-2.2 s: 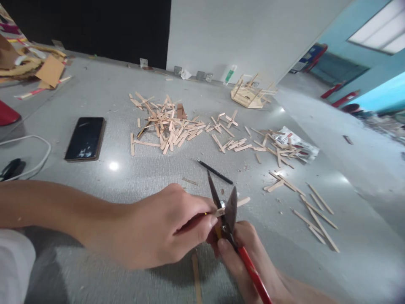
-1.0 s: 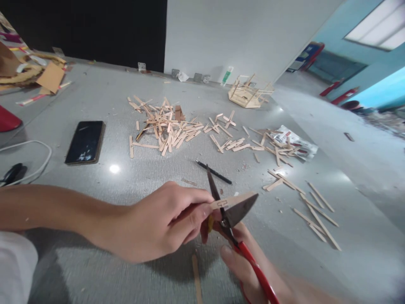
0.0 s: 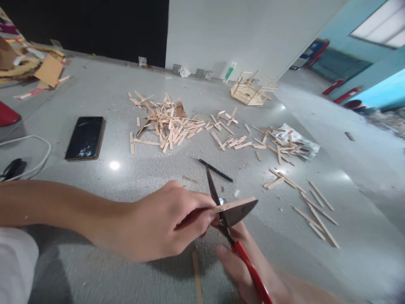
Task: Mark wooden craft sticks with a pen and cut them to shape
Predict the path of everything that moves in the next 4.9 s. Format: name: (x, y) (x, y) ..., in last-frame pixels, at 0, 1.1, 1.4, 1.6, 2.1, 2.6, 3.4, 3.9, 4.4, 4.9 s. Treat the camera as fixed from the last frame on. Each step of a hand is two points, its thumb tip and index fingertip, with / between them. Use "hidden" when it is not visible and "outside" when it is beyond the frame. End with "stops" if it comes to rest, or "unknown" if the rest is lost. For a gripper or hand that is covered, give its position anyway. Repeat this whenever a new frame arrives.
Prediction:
left hand: (217, 217)/(209, 240) (215, 220)/(198, 241) stops
right hand: (213, 244)/(198, 236) (213, 234)/(207, 226) (214, 234)/(206, 228) (212, 232)/(203, 234) (212, 232)/(203, 237) (212, 233)/(210, 246) (209, 233)/(207, 244) (211, 232)/(213, 249) stops

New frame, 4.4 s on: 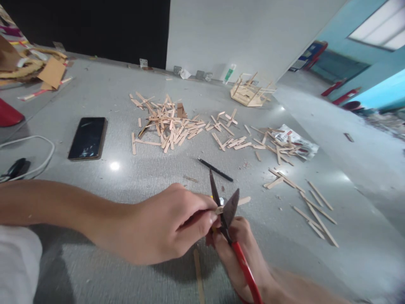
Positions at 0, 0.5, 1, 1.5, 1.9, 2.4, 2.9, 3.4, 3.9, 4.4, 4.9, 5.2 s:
scissors with red and yellow handles: (228, 236) (228, 236) (227, 235) (228, 235) (226, 227) (244, 190) (217, 195) (227, 176) stops
pen-marked wooden craft stick: (223, 209) (222, 209) (223, 209) (222, 208) (226, 204) (236, 177) (235, 183) (235, 197) (235, 202) (238, 195) (218, 157) (219, 160)
yellow and black utility knife: hidden hidden hidden hidden hidden (215, 201) (215, 201) (215, 201) (215, 201) (215, 201) (200, 193) (249, 154)
left hand: (216, 221)/(196, 237) (215, 221)/(197, 238) (216, 221)/(197, 238) (216, 220)/(198, 237) (223, 214)/(214, 233) (226, 188)/(213, 215) (228, 195)/(214, 219) (239, 214)/(213, 232) (241, 220)/(222, 236) (235, 209)/(217, 226) (211, 160)/(206, 171) (209, 164)/(204, 172)
right hand: (212, 230)/(213, 247) (213, 229)/(214, 245) (211, 232)/(214, 247) (209, 230)/(214, 244) (210, 241)/(203, 221) (229, 197)/(220, 205) (220, 191)/(219, 196) (230, 202)/(223, 209) (227, 207)/(225, 210) (226, 174)/(222, 180) (204, 194)/(195, 190) (233, 165)/(236, 163)

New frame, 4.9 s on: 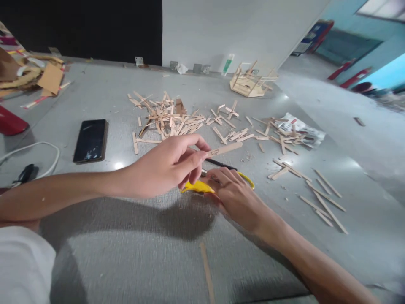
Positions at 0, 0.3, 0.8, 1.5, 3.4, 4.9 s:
pen-marked wooden craft stick: (218, 151) (220, 154) (202, 184) (202, 195) stops
yellow and black utility knife: (202, 187) (249, 145) (265, 163) (252, 170) (247, 181) (226, 204)
left hand: (211, 154)/(207, 166) (209, 158)/(205, 167) (200, 183)/(196, 189) (198, 186)/(187, 187) (186, 194)/(196, 183) (188, 194)/(194, 181)
right hand: (208, 189)/(198, 185) (235, 158)/(238, 155) (273, 152)/(249, 158) (241, 161)/(245, 179) (207, 180)/(218, 190) (200, 185)/(213, 199)

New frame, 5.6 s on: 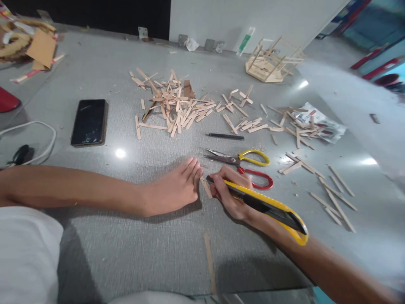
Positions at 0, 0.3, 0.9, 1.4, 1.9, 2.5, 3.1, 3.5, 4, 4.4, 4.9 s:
yellow and black utility knife: (261, 202) (255, 199) (254, 198) (248, 203) (251, 202) (255, 199) (251, 198) (260, 196) (257, 191) (256, 187) (254, 189)
right hand: (213, 174)/(218, 192) (208, 174)/(215, 190) (207, 174)/(215, 189) (206, 177)/(215, 190) (207, 178)/(217, 191) (208, 174)/(215, 190) (206, 174)/(215, 189) (209, 172)/(216, 187) (212, 166)/(217, 182) (211, 166)/(217, 181) (208, 169)/(212, 183)

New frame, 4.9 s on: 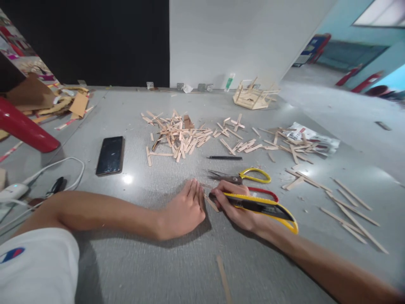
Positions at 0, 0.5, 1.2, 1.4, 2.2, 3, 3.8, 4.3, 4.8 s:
pen-marked wooden craft stick: (209, 200) (210, 201) (210, 199) (210, 197) (206, 189) (209, 197) (212, 197) (212, 199) (207, 197)
yellow and black utility knife: (257, 205) (257, 205) (256, 208) (253, 206) (252, 207) (258, 206) (259, 216) (263, 210) (260, 204)
left hand: (198, 204)/(201, 188) (197, 204)/(201, 188) (197, 202)/(202, 187) (198, 201)/(202, 186) (199, 203)/(197, 199) (203, 209)/(202, 206) (202, 208)/(199, 215) (200, 206)/(198, 212) (198, 199)/(193, 203)
right hand: (212, 189)/(219, 202) (212, 188)/(218, 203) (215, 188)/(221, 201) (214, 188)/(221, 201) (214, 184)/(221, 198) (216, 188)/(221, 201) (216, 192)/(228, 206) (216, 191)/(225, 207) (222, 186)/(219, 184)

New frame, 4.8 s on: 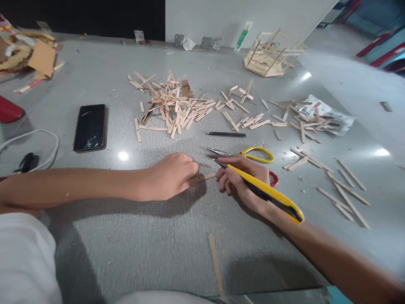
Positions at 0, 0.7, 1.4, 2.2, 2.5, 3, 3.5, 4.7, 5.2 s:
pen-marked wooden craft stick: (202, 178) (205, 185) (208, 185) (209, 185) (209, 185) (209, 185) (209, 185) (203, 183) (209, 186)
yellow and black utility knife: (262, 187) (267, 194) (262, 199) (259, 202) (258, 201) (258, 204) (253, 216) (267, 205) (269, 204)
left hand: (193, 180)/(187, 184) (190, 182)/(199, 174) (193, 183)/(206, 176) (194, 185)/(204, 173) (196, 184)/(205, 174) (197, 184)/(206, 173) (199, 184)/(206, 171) (195, 172)/(205, 169) (196, 187)/(196, 187)
right hand: (221, 167)/(217, 165) (220, 173)/(216, 175) (218, 178)/(212, 181) (216, 179)/(212, 187) (217, 178)/(212, 186) (216, 179)/(212, 187) (216, 185)/(211, 190) (224, 176)/(220, 181) (227, 173)/(221, 179)

